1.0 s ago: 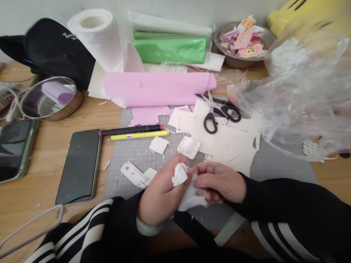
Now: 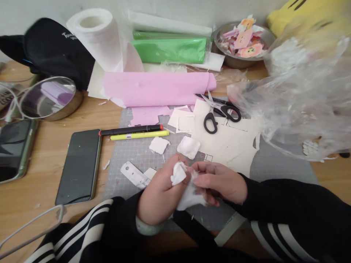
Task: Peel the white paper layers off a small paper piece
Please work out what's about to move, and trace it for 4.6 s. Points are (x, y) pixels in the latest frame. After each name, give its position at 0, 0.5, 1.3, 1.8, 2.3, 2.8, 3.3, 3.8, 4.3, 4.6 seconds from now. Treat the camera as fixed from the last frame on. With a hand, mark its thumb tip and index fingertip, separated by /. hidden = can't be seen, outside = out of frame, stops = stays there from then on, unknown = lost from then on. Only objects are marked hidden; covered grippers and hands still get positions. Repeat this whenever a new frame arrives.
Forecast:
right hand: (194, 182)/(192, 180) (207, 175)/(202, 170) (209, 173)/(206, 170) (201, 186)/(198, 185) (198, 183)/(195, 181) (202, 177)/(200, 175) (203, 176)/(201, 173) (201, 179)/(200, 178) (207, 175)/(204, 174) (203, 179)/(201, 179)

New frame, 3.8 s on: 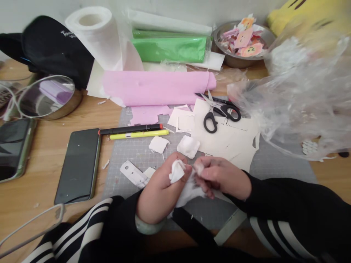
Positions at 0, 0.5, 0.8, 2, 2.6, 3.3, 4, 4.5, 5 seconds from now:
crumpled white fibrous tissue: (183, 181) (183, 181) (183, 181) (182, 181) (181, 180) (181, 179) (180, 179) (180, 166) (182, 172)
small padded white paper piece: (188, 147) (188, 147) (188, 147) (188, 147) (188, 147) (188, 147) (188, 147) (188, 152) (191, 159)
left hand: (190, 166)/(186, 173) (190, 165)/(186, 173) (190, 165)/(185, 172) (189, 165)/(185, 172) (189, 164)/(185, 172) (193, 169)/(187, 174) (193, 169)/(186, 175) (187, 168)/(183, 151) (187, 173)/(185, 150)
right hand: (200, 178)/(200, 177) (206, 174)/(204, 173) (203, 178)/(201, 179) (204, 189)/(202, 190) (216, 172)/(217, 170) (211, 171)/(206, 165) (204, 151)/(204, 158) (196, 158)/(200, 162) (203, 154)/(197, 154)

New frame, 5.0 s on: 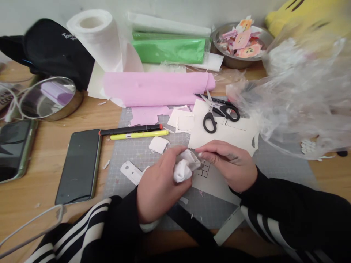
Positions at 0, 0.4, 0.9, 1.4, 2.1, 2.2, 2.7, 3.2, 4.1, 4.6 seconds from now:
crumpled white fibrous tissue: (182, 172) (184, 177) (183, 175) (184, 181) (183, 176) (184, 176) (181, 173) (178, 168) (178, 163) (176, 151)
small padded white paper piece: (190, 159) (191, 164) (189, 164) (189, 166) (192, 161) (192, 160) (192, 159) (197, 150) (194, 150) (190, 134)
left hand: (186, 173)/(185, 150) (188, 180)/(192, 156) (188, 178)/(192, 158) (192, 178)/(194, 158) (189, 175)/(193, 161) (188, 175)/(193, 161) (184, 175)/(192, 156) (184, 165)/(189, 154) (187, 158)/(188, 145) (181, 149)/(186, 143)
right hand: (202, 154)/(196, 154) (197, 163)/(199, 162) (199, 168)/(191, 167) (193, 169)/(194, 169) (193, 171)/(193, 172) (194, 169)/(195, 173) (197, 166)/(192, 168) (203, 151)/(201, 159) (198, 151)/(203, 139) (200, 150)/(202, 141)

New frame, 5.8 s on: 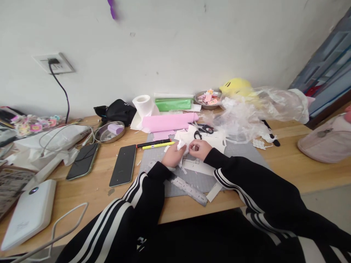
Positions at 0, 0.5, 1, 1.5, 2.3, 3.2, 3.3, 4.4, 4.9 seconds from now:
crumpled white fibrous tissue: (183, 149) (183, 149) (183, 147) (182, 148) (179, 148) (177, 141) (177, 142) (183, 147) (183, 146)
left hand: (186, 145)/(187, 146) (185, 145)/(187, 144) (185, 144)/(187, 143) (185, 144)/(185, 142) (186, 144)/(184, 146) (185, 141)/(182, 145) (186, 140)/(183, 145) (189, 138)/(186, 144) (187, 136)/(184, 141)
right hand: (190, 151)/(190, 151) (189, 149)/(190, 150) (190, 148)/(191, 149) (193, 144)/(193, 145) (187, 152)/(188, 156) (178, 165)/(180, 167) (179, 165)/(179, 167) (186, 150)/(188, 150) (183, 142)/(187, 147)

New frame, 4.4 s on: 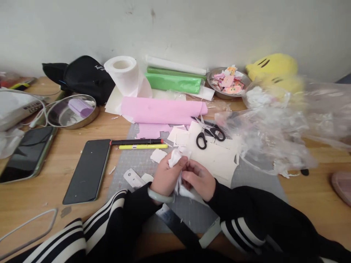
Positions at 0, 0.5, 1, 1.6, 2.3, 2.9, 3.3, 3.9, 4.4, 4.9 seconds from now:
crumpled white fibrous tissue: (178, 168) (178, 167) (180, 167) (173, 163) (179, 166) (178, 166) (176, 165) (179, 167) (175, 165) (179, 166)
left hand: (189, 157)/(183, 161) (188, 152)/(181, 155) (190, 154)/(184, 157) (182, 150)/(179, 153) (189, 155)/(185, 155) (186, 152)/(186, 157) (186, 152)/(184, 154) (189, 154)/(183, 157) (185, 149)/(186, 160) (187, 153)/(183, 154)
right hand: (181, 174)/(184, 173) (179, 164)/(184, 167) (186, 162)/(185, 168) (190, 157)/(191, 163) (187, 162)/(183, 165) (190, 158)/(187, 165) (195, 146)/(197, 155) (184, 165)/(185, 169) (190, 158)/(190, 166) (184, 158)/(184, 163)

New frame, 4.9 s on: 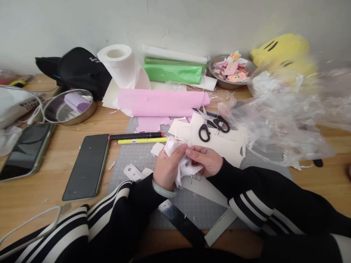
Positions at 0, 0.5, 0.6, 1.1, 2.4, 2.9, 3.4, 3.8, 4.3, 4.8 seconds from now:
left hand: (188, 144)/(185, 146) (192, 147)/(187, 149) (192, 147)/(187, 150) (184, 142)/(183, 146) (181, 141)/(178, 144) (184, 143)/(180, 146) (184, 141)/(181, 145) (185, 142)/(180, 143) (185, 142)/(182, 146) (187, 142)/(186, 147)
right hand: (185, 150)/(186, 156) (189, 154)/(189, 159) (189, 154)/(188, 158) (192, 143)/(189, 156) (184, 158)/(187, 167) (192, 155)/(193, 166) (198, 146)/(199, 157) (200, 131)/(200, 144) (183, 159)/(189, 163) (192, 142)/(194, 153)

